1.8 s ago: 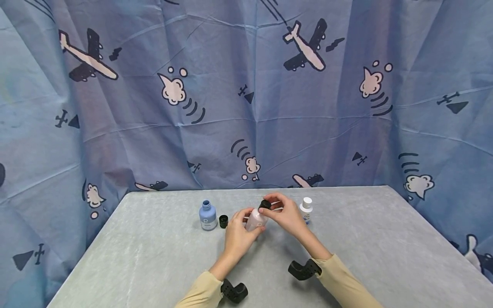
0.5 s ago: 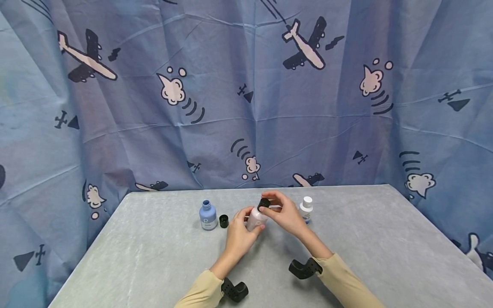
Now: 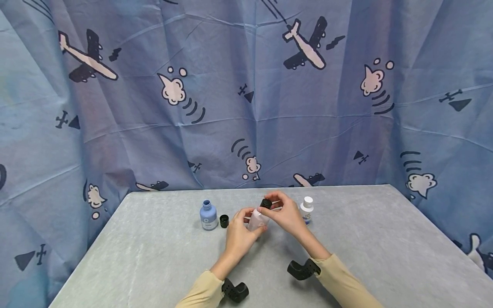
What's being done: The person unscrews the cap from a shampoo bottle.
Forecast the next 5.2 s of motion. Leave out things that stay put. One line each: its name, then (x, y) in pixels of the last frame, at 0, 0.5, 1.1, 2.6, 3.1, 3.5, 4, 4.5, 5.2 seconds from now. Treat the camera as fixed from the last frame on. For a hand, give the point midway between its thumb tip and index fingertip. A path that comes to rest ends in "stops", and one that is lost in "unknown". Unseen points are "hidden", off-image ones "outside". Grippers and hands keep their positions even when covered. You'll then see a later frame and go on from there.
right hand: (270, 203) (270, 203) (271, 203) (271, 201) (273, 201) (276, 201) (279, 205) (279, 205) (280, 211)

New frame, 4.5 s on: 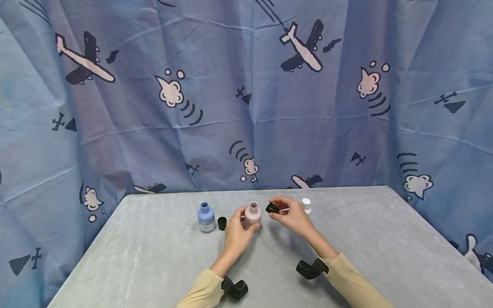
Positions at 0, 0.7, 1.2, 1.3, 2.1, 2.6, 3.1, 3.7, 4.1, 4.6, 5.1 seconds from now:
black screw cap: (272, 209) (270, 213) (270, 219) (270, 219) stops
left hand: (261, 215) (260, 214) (258, 214) (257, 214) (255, 212) (264, 217) (281, 219) (294, 219) (297, 215) (304, 209) (312, 210)
right hand: (277, 207) (277, 212) (277, 219) (277, 220) (277, 221) (278, 218) (292, 221) (311, 223) (318, 218) (321, 212) (320, 208)

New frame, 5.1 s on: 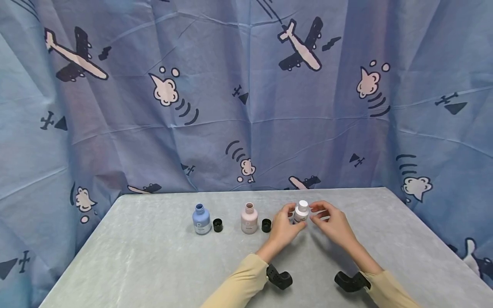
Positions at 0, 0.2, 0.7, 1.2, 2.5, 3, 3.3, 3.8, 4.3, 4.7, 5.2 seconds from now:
left hand: (309, 213) (310, 213) (309, 215) (309, 216) (311, 218) (313, 219) stops

